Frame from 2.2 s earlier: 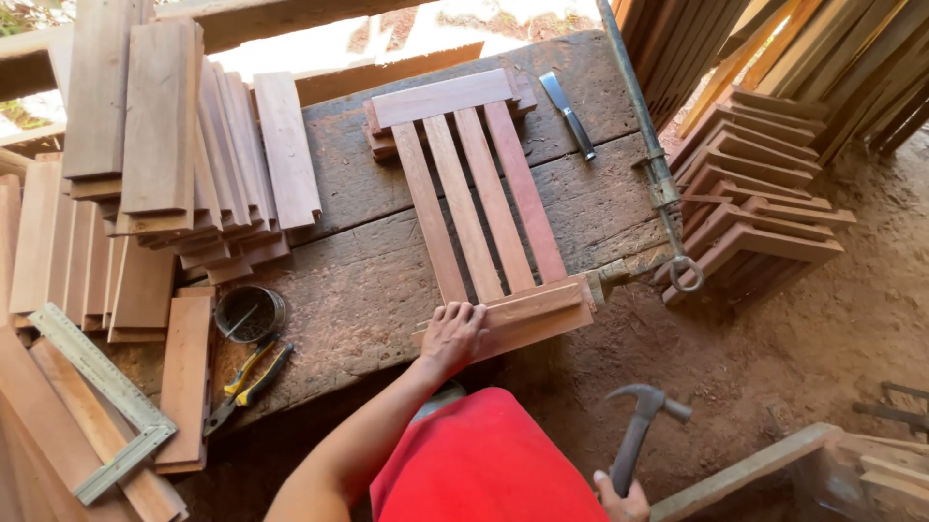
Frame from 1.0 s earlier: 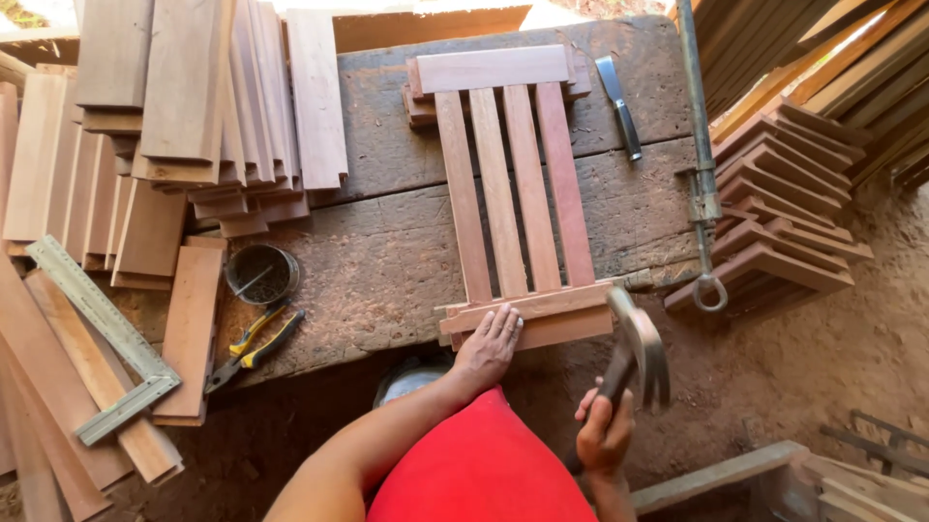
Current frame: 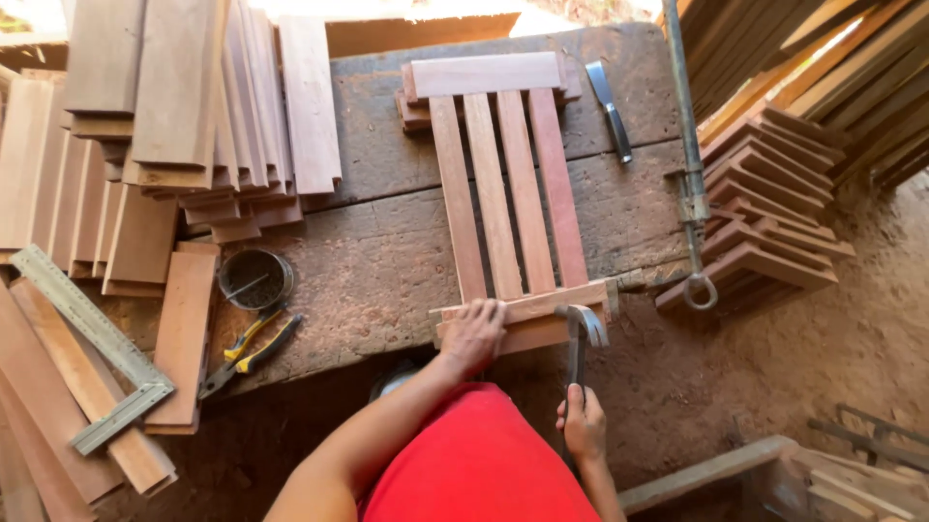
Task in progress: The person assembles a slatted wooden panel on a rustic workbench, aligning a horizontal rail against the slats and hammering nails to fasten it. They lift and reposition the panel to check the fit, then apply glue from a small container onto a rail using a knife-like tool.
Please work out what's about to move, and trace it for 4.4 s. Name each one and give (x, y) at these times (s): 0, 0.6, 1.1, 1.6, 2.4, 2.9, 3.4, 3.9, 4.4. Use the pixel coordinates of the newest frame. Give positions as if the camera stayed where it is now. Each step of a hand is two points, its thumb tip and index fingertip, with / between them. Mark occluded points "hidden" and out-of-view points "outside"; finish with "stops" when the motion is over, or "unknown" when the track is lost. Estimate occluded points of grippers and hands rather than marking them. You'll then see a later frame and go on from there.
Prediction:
claw hammer: (576, 355) (644, 362) (564, 356) (703, 481) (613, 379) (695, 405) (651, 382) (642, 348) (587, 345)
left hand: (501, 328)/(500, 300) (497, 326)/(497, 303) (495, 328)/(497, 305) (495, 324)/(494, 302) (495, 312)/(495, 287) stops
right hand: (577, 388)/(563, 399) (627, 397)/(612, 383) (562, 382)/(560, 392) (691, 488)/(675, 434) (606, 409)/(591, 405) (646, 407)/(636, 382) (622, 405)/(608, 384) (622, 391)/(610, 381) (584, 372)/(573, 370)

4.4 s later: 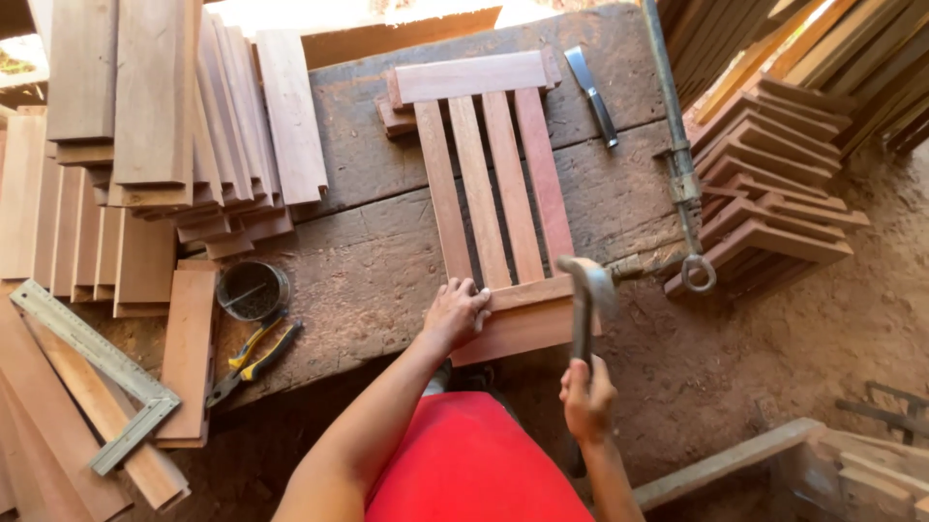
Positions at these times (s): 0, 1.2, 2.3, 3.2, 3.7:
claw hammer: (582, 334) (620, 351) (570, 295) (598, 271) (684, 232)
slatted wooden panel: (492, 196) (498, 197) (459, 180) (451, 175) (439, 170)
thin wooden strip: (515, 294) (354, 253) (453, 269) stops
left hand: (486, 307)/(486, 290) (357, 300)/(333, 287) (417, 300)/(379, 266) (423, 296)/(387, 265) (427, 287)/(388, 265)
right hand: (581, 360)/(571, 359) (601, 347)/(604, 354) (574, 279)/(567, 289) (576, 299)/(601, 289) (545, 363)/(543, 362)

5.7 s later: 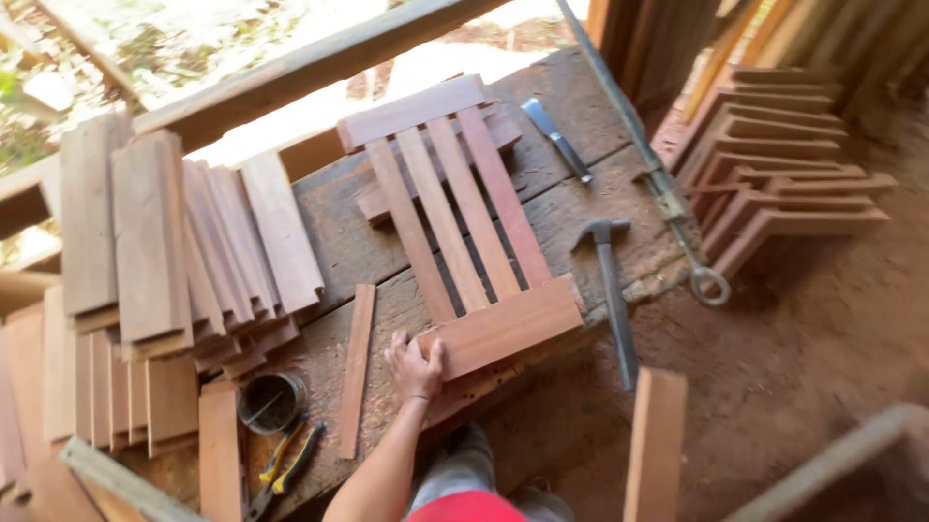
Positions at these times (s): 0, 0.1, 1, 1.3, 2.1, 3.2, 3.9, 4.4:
claw hammer: (613, 293) (613, 293) (613, 293) (613, 293) (613, 280) (655, 333) stops
slatted wooden panel: (457, 220) (446, 230) (482, 210) (479, 225) (460, 215) (460, 164) (455, 131) (448, 205)
thin wooden strip: (356, 371) (356, 371) (356, 371) (356, 371) (349, 364) (297, 243) (292, 171) (361, 305)
flat wooden support block: hidden (631, 438) (507, 373) stops
left hand: (443, 344)/(421, 342) (432, 348)/(412, 349) (455, 326)/(455, 323) (447, 344)/(414, 338) (379, 406)/(355, 401) (351, 273)/(351, 276) (328, 204)/(327, 200) (395, 346)/(394, 341)

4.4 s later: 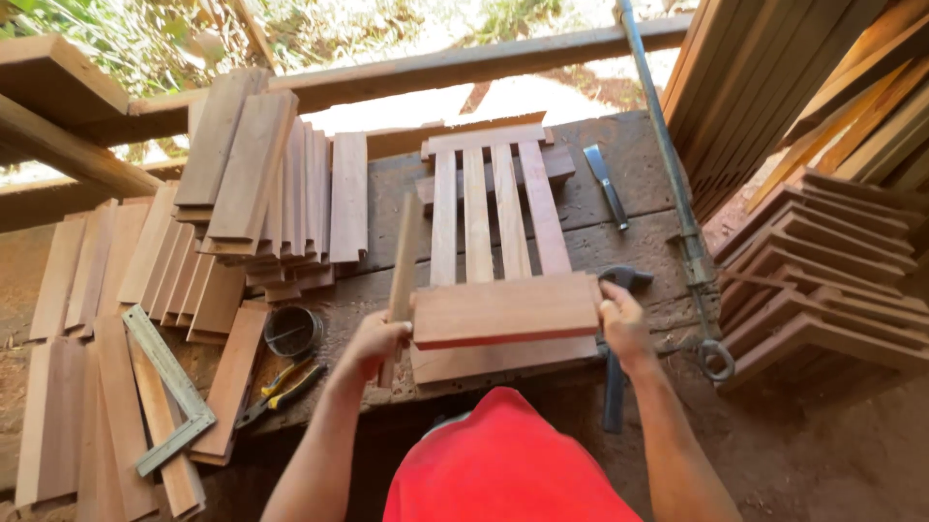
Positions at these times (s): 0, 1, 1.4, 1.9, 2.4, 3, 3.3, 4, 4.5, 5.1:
claw hammer: (614, 374) (640, 347) (632, 401) (664, 394) (573, 344) (626, 329) (630, 307) (620, 387) stops
slatted wooden panel: (496, 225) (511, 242) (516, 241) (514, 238) (507, 226) (496, 229) (496, 229) (520, 234) (518, 178) (535, 224)
thin wooden strip: (401, 283) (513, 340) (515, 325) (508, 329) (503, 323) (355, 287) (379, 327) stops
left hand: (412, 330)/(413, 326) (501, 353)/(492, 326) (500, 339)/(494, 312) (513, 297)/(505, 272) (509, 290)/(496, 266) (358, 318)/(335, 310) (414, 333)/(406, 329) (443, 315)/(452, 315) (422, 217)/(436, 232) (494, 316)/(466, 315)
right hand: (603, 306)/(597, 283) (632, 406)/(640, 397) (624, 436)/(628, 427) (719, 457)/(696, 409) (597, 415)/(589, 423) (630, 379)/(643, 377) (615, 353)/(631, 345) (644, 301)/(645, 307) (673, 199)/(661, 195) (629, 309)/(639, 310)

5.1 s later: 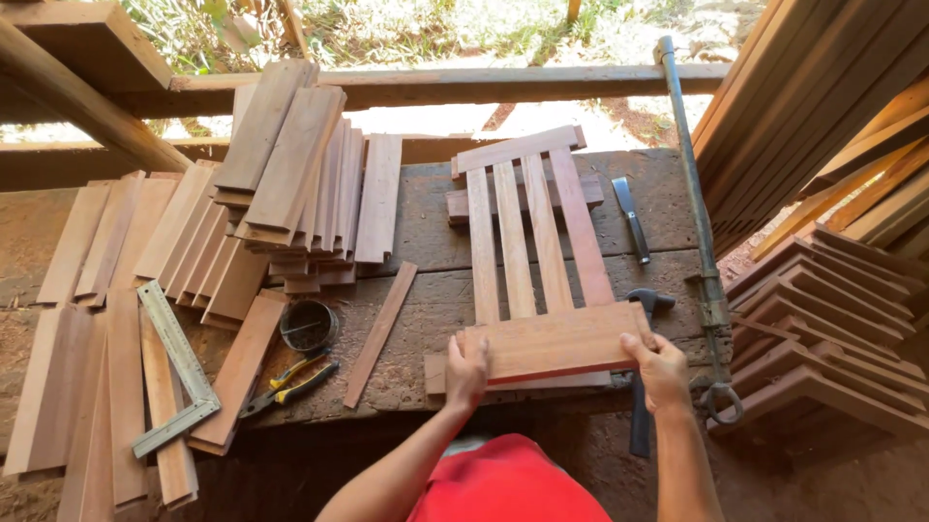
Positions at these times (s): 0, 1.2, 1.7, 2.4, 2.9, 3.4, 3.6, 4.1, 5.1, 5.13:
claw hammer: (640, 394) (640, 394) (644, 339) (668, 283) (588, 280) (607, 295) (631, 298) (738, 402) stops
slatted wooden panel: (534, 246) (521, 269) (520, 274) (519, 272) (523, 260) (518, 258) (518, 258) (518, 258) (533, 281) (533, 280)
thin wooden strip: (380, 334) (380, 334) (382, 338) (528, 344) (530, 337) (522, 332) (506, 322) (404, 302) (422, 313) (422, 313)
left hand: (489, 333)/(459, 332) (470, 312)/(473, 315) (378, 376)/(360, 369) (514, 376)/(498, 336) (525, 381)/(507, 342) (502, 355)/(494, 351) (482, 361)/(476, 353) (399, 351)/(374, 333) (492, 300)/(493, 321) (494, 300)/(494, 321)
right hand: (619, 332)/(628, 334) (594, 422)/(604, 406) (635, 422)/(656, 408) (636, 422)/(634, 416) (574, 416)/(578, 415) (620, 422)/(614, 430) (635, 406)/(649, 400) (620, 394)/(637, 384) (619, 414)/(611, 411) (621, 414)/(613, 410)

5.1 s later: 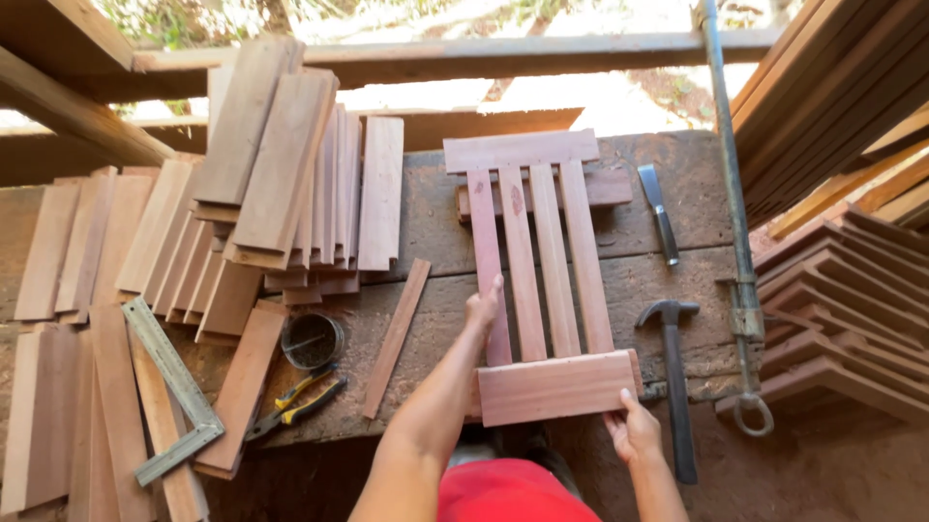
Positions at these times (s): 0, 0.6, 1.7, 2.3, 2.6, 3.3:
slatted wooden panel: (537, 268) (599, 302) (817, 393) (614, 286) (573, 233) (515, 134)
left hand: (496, 280)/(497, 301) (481, 270)/(496, 275) (484, 410)/(459, 380) (446, 266)/(406, 201) (468, 157)/(438, 132) (546, 178)/(521, 124)
right hand: (628, 395)/(619, 391) (747, 462)/(830, 384) (765, 420)/(907, 371) (699, 292)/(828, 227) (692, 229)/(766, 155) (550, 44)/outside

